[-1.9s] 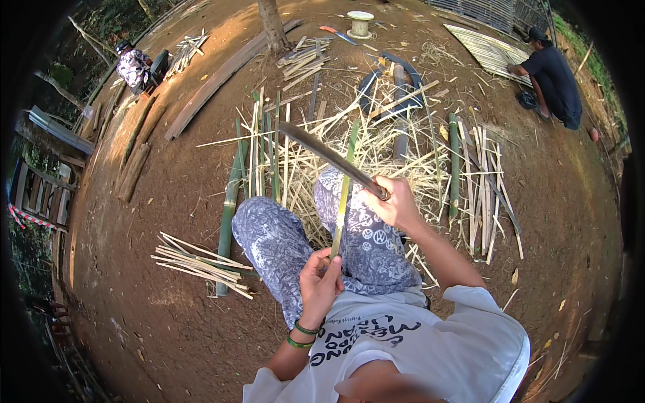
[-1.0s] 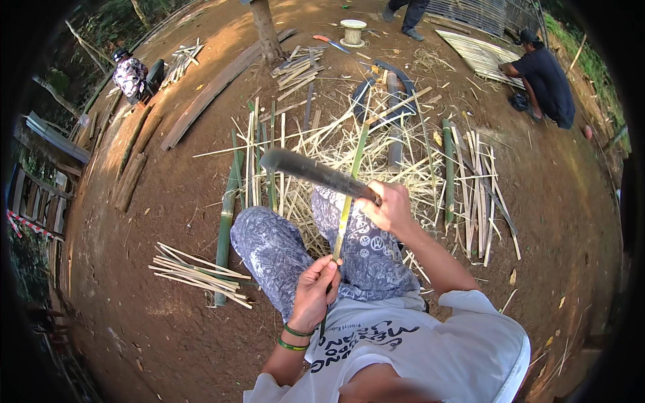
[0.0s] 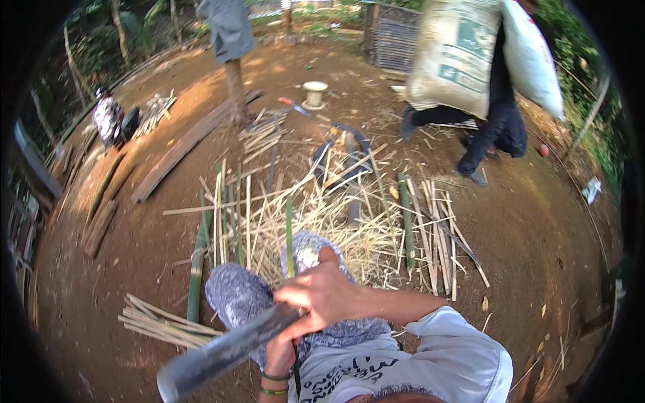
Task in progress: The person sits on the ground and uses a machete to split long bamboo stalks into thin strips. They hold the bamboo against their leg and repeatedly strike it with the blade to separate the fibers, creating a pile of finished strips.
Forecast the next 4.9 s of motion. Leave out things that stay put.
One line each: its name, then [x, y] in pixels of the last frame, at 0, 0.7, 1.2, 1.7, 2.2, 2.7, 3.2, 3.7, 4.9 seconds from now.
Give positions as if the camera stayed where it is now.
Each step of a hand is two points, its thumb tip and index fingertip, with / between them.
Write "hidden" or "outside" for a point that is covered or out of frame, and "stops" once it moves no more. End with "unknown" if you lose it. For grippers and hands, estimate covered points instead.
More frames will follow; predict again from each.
machete with wooden handle: [252, 334] [314, 187] [338, 169] [335, 173] [333, 171] [330, 176] [337, 162] [335, 149] [327, 176]
long thin bamboo strip, green on one side: [291, 277] [316, 279] [311, 295] [308, 297] [302, 296] [297, 301] [302, 303] [305, 300] [296, 257]
left hand: [287, 318]/[295, 316] [318, 307]/[315, 301] [304, 338]/[313, 336] [305, 335]/[311, 335] [295, 332]/[305, 334] [297, 331]/[296, 332] [298, 337]/[307, 337] [300, 347]/[310, 348] [295, 309]/[302, 312]
right hand: [284, 341]/[285, 297] [316, 237]/[322, 240] [327, 193]/[326, 199] [325, 184]/[324, 196] [324, 185]/[319, 188] [319, 185]/[315, 185] [320, 180]/[317, 175] [320, 177]/[323, 172] [338, 210]/[332, 205]

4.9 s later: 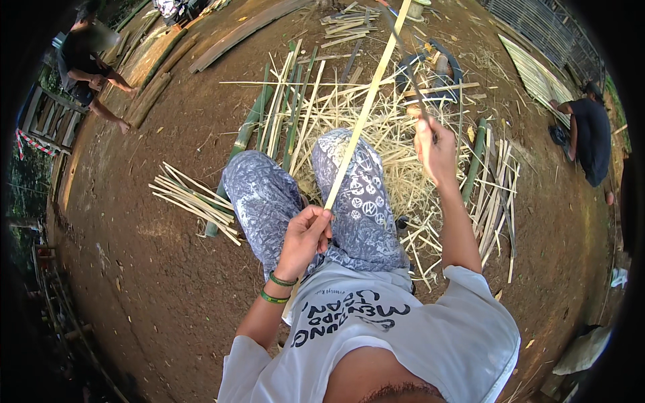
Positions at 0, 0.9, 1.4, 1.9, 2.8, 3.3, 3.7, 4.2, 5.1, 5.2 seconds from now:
machete with wooden handle: [413, 81] [327, 176] [328, 177] [329, 174] [327, 186] [332, 181] [402, 119] [325, 207] [335, 175] [334, 179]
long thin bamboo strip, green on one side: [348, 156] [344, 150] [348, 148] [349, 148] [341, 162] [336, 172] [336, 201] [352, 168] stops
left hand: [326, 214]/[332, 219] [336, 179]/[345, 162] [333, 181]/[346, 166] [333, 185]/[345, 171] [326, 197]/[328, 204] [318, 215]/[328, 197] [301, 257]/[311, 240] [331, 213]/[342, 207] [339, 191]/[345, 198] [341, 190]/[344, 199]
right hand: [413, 122]/[408, 115] [351, 195]/[360, 154] [349, 192]/[361, 152] [349, 192]/[361, 151] [344, 201]/[361, 155] [353, 196]/[369, 153] [409, 146]/[423, 134] [349, 221]/[365, 172] [355, 193]/[371, 151] [354, 195]/[371, 152]

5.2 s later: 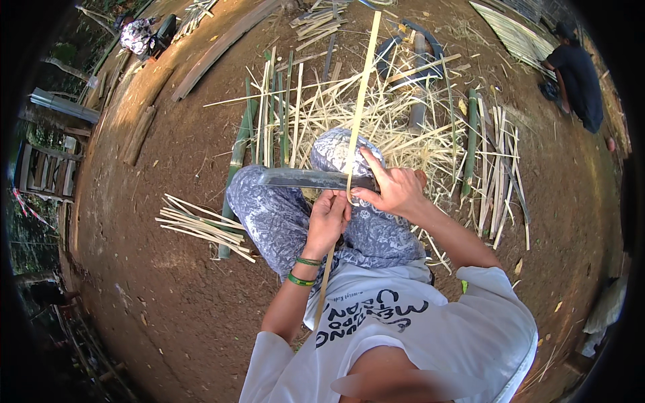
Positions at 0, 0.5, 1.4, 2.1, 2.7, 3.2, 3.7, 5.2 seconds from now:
machete with wooden handle: [335, 181] [332, 190] [332, 178] [333, 165] [332, 180] [348, 131] [330, 168] [333, 173]
long thin bamboo strip, green on one side: [349, 169] [344, 191] [347, 166] [345, 186] [340, 177] [342, 203] [343, 182] [333, 211]
left hand: [343, 191]/[348, 200] [341, 207]/[342, 218] [342, 204]/[344, 189] [340, 214]/[342, 197] [337, 202]/[341, 187] [335, 240]/[336, 222] [339, 213]/[340, 195] [328, 254]/[327, 234]
right hand: [357, 195]/[366, 148] [354, 204]/[366, 155] [355, 190]/[366, 144] [355, 183]/[365, 138] [350, 194]/[360, 143] [369, 160]/[380, 130] [352, 184]/[362, 139] [353, 189]/[364, 141]

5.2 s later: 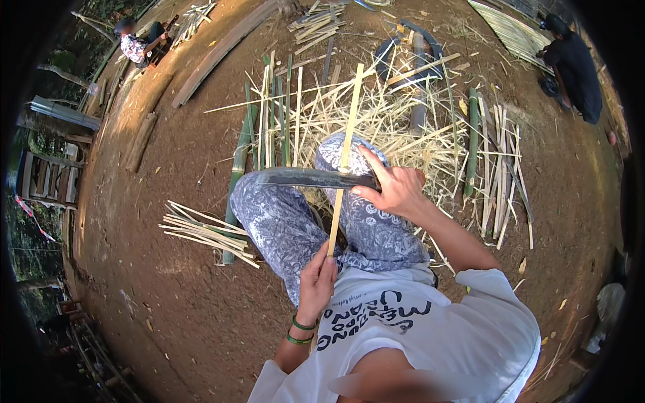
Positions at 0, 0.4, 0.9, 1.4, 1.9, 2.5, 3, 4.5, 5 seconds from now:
machete with wooden handle: [335, 179] [335, 187] [355, 150] [336, 177] [336, 184] [341, 191] [344, 185] [336, 197] [335, 174]
long thin bamboo strip, green on one side: [336, 217] [332, 230] [339, 224] [342, 202] [339, 211] [339, 218] [351, 197] [341, 204] [346, 212]
left hand: [331, 260]/[330, 240] [327, 276]/[326, 257] [333, 272]/[334, 257] [344, 195]/[347, 197] [343, 200]/[344, 206] [338, 219]/[339, 226] [351, 201]/[351, 210] [342, 213]/[343, 220] [345, 221]/[346, 229]
right hand: [355, 194]/[365, 146] [356, 198]/[367, 148] [390, 168]/[396, 137] [359, 192]/[370, 147] [359, 197]/[368, 150] [371, 190]/[382, 144] [372, 196]/[382, 149] [357, 208]/[362, 156] [360, 189]/[370, 145]

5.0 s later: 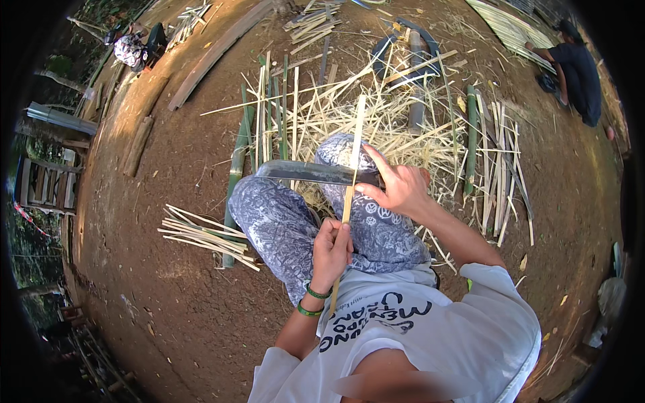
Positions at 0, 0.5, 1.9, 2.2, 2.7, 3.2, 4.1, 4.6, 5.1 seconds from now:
machete with wooden handle: [335, 175] [334, 182] [339, 162] [340, 158] [335, 175] [336, 173] [381, 26] [441, 49] [298, 100]
long thin bamboo strip, green on one side: [347, 214] [341, 231] [343, 240] [339, 254] [338, 250] [332, 268] [286, 209] [208, 148] [99, 228]
left hand: [346, 223]/[346, 231] [340, 243]/[340, 250] [341, 254]/[340, 262] [333, 277]/[332, 284] [335, 273]/[333, 279] [327, 298]/[326, 305] [283, 222]/[274, 235] [202, 170]/[200, 184] [101, 245]/[98, 230]
right hand: [361, 191]/[369, 145] [359, 196]/[368, 149] [366, 180]/[375, 146] [364, 176]/[372, 144] [362, 189]/[373, 146] [363, 186]/[375, 150] [366, 98]/[369, 72] [404, 70]/[393, 54] [288, 135]/[279, 139]

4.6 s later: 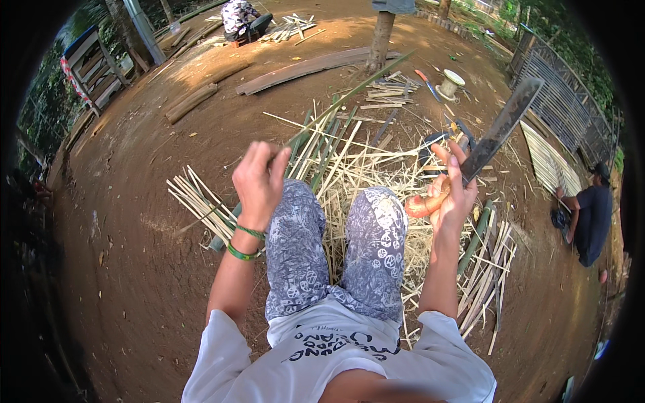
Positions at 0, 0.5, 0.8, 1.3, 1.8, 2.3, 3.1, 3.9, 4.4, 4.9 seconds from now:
machete with wooden handle: [482, 154] [377, 144] [386, 140] [434, 137] [356, 222] [347, 231] [354, 226] [447, 156] [443, 172] [417, 167]
long thin bamboo strip, green on one side: [297, 136] [185, 121] [284, 204] [364, 192] [389, 201] [380, 201] [373, 207] [394, 217] [376, 232] [371, 220]
left hand: [283, 148]/[273, 157] [175, 133]/[182, 121] [286, 208]/[293, 194] [332, 237]/[348, 223] [349, 211]/[381, 218] [339, 219]/[370, 225] [343, 246]/[355, 232] [337, 270]/[352, 257] [320, 288]/[334, 277] [357, 236]/[369, 231]
right hand: [452, 159]/[449, 146] [360, 162]/[346, 163] [363, 145]/[360, 144] [418, 148]/[411, 149] [375, 242]/[392, 213] [363, 249]/[385, 212] [370, 245]/[387, 221] [436, 186]/[441, 186] [423, 192]/[424, 192] [404, 195]/[409, 189]

